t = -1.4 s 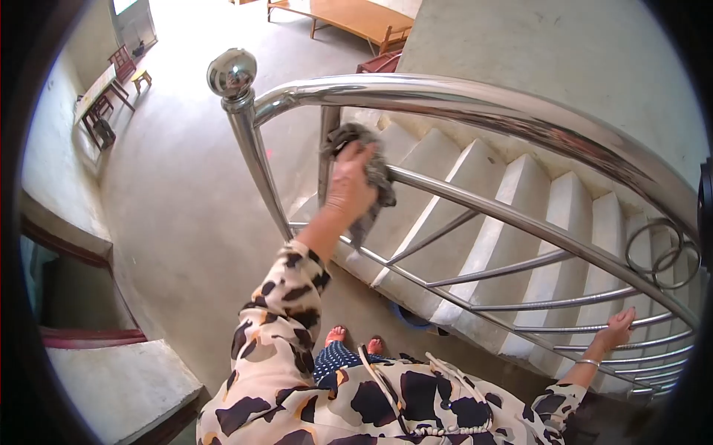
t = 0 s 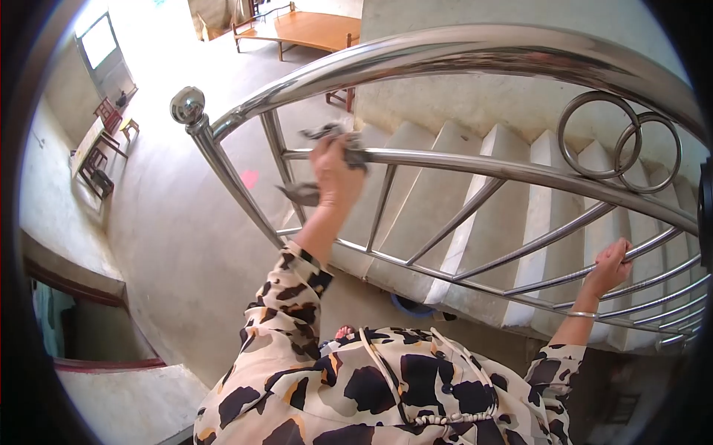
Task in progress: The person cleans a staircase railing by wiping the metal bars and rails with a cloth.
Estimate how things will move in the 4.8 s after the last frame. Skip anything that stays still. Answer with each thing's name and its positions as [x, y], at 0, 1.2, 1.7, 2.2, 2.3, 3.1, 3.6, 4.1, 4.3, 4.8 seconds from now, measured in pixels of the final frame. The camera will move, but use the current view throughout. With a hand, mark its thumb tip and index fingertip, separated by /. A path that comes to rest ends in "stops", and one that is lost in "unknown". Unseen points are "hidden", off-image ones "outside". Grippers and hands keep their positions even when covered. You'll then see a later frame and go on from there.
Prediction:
gray cleaning cloth: [340, 148] [330, 212] [345, 175] [340, 215] [345, 208] [374, 220] [373, 222] [409, 207] [393, 224] [487, 206]
left hand: [351, 159]/[347, 135] [330, 209]/[326, 203] [336, 169]/[335, 164] [342, 214]/[339, 207] [344, 205]/[340, 198] [376, 228]/[370, 214] [378, 228]/[367, 218] [394, 188]/[394, 189] [397, 216]/[383, 207] [503, 225]/[491, 192]

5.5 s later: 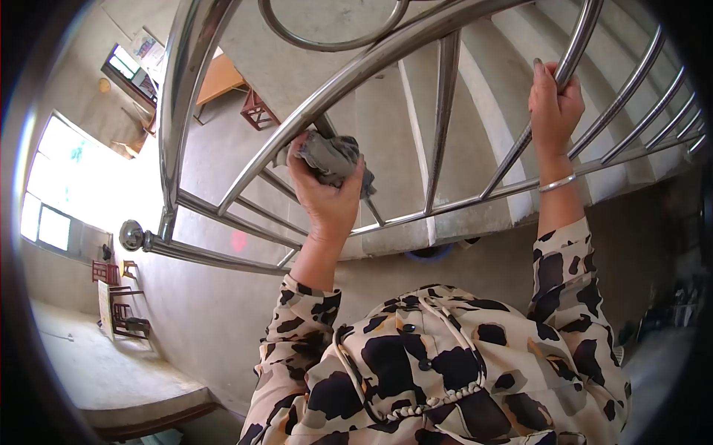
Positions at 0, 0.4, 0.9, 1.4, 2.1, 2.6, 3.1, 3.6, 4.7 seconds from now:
gray cleaning cloth: [333, 159] [370, 215] [343, 176] [332, 167] [431, 100] [424, 149] [418, 190] [417, 162] [262, 195]
left hand: [362, 162]/[308, 136] [382, 217]/[358, 204] [359, 186]/[353, 177] [363, 176]/[327, 155] [464, 115]/[448, 88] [444, 157]/[430, 138] [430, 193]/[421, 180] [438, 180]/[430, 161] [273, 187]/[258, 187]

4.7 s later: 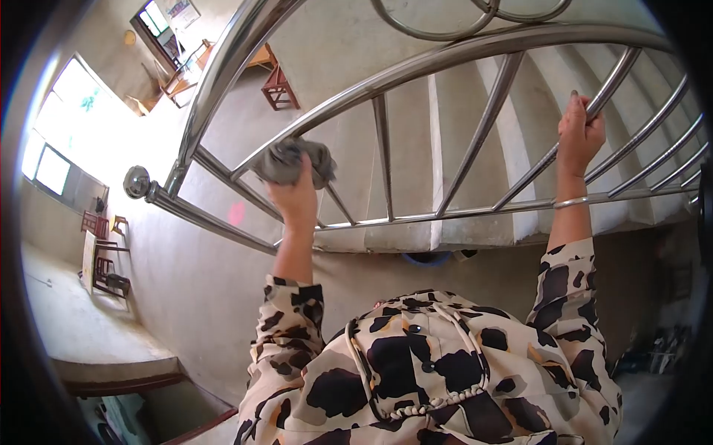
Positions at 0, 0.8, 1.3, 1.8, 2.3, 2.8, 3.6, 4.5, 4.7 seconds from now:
gray cleaning cloth: [294, 162] [304, 167] [285, 192] [305, 221] [268, 184] [298, 208] [333, 207] [379, 195] [375, 167]
left hand: [308, 157]/[291, 154] [320, 165]/[303, 158] [279, 186]/[273, 185] [305, 214]/[300, 212] [268, 185]/[260, 176] [298, 206]/[292, 201] [338, 206]/[333, 198] [384, 202]/[378, 194] [391, 174]/[371, 161]

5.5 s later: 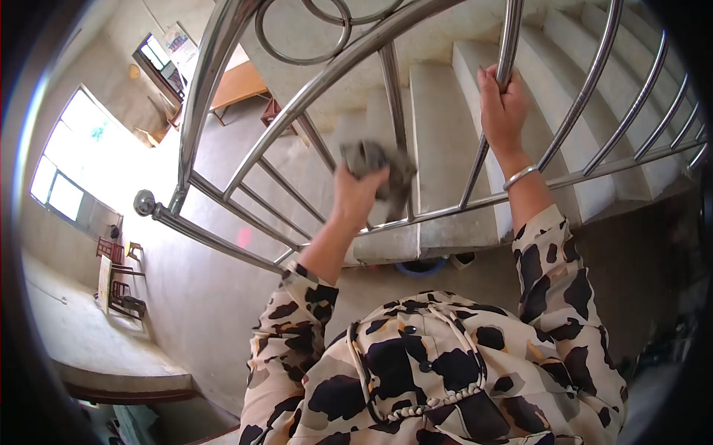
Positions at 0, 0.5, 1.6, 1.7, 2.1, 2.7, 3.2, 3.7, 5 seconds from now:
gray cleaning cloth: [379, 167] [397, 182] [470, 185] [485, 159] [495, 90] [630, 5] [551, 164] [563, 102] [608, 9]
left hand: [385, 168]/[373, 155] [402, 195]/[392, 174] [284, 81]/[291, 109] [282, 82]/[289, 107] [283, 85]/[289, 107] [283, 90]/[290, 107] [281, 89]/[289, 107] [281, 88]/[289, 105] [278, 90]/[286, 112]
right hand: [481, 71]/[489, 81] [488, 127]/[506, 98] [464, 204]/[470, 184] [476, 171]/[495, 153] [479, 126]/[494, 98] unknown

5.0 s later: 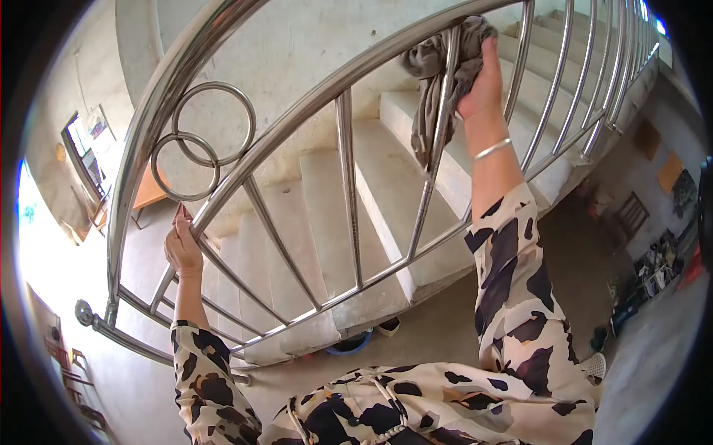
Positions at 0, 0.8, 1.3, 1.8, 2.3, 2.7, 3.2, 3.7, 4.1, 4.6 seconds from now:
gray cleaning cloth: [446, 69] [450, 163] [416, 235] [508, 97] [507, 134] [530, 66] [498, 133] [573, 60] [566, 27] [553, 85]
left hand: [178, 215]/[188, 234] [181, 214]/[189, 226] [179, 214]/[189, 226] [176, 217]/[187, 227] [178, 216]/[189, 234] [178, 217]/[187, 227] [176, 216]/[187, 231] [172, 220]/[182, 232] [166, 223]/[179, 237] [166, 224]/[178, 238]
right hand: [484, 36]/[464, 28] [433, 180]/[457, 150] [411, 256]/[410, 251] [508, 95]/[523, 113] [491, 142]/[504, 156] [509, 75]/[544, 68] [501, 137]/[498, 132] [597, 40]/[610, 42] [558, 38]/[571, 28] [545, 92]/[556, 85]

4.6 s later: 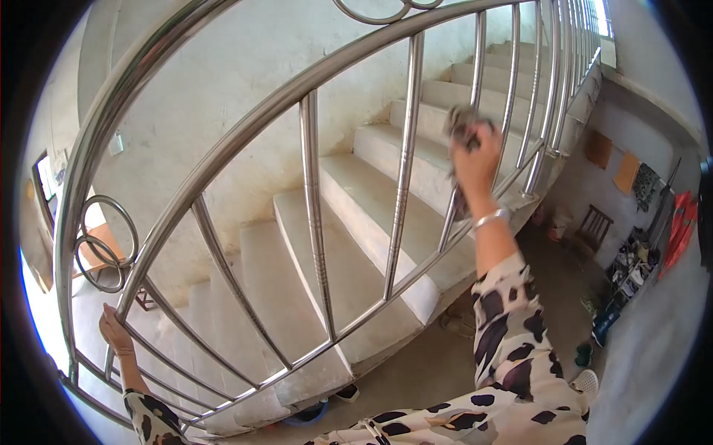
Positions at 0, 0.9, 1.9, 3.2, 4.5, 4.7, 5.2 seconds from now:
gray cleaning cloth: [466, 131] [466, 178] [493, 178] [453, 168] [428, 252] [404, 284] [421, 178]
right hand: [457, 142]/[468, 132] [482, 155]/[470, 151] [487, 187]/[498, 179] [447, 180]/[455, 169] [434, 254]/[434, 238] [407, 298]/[402, 280] [447, 117]/[446, 103]

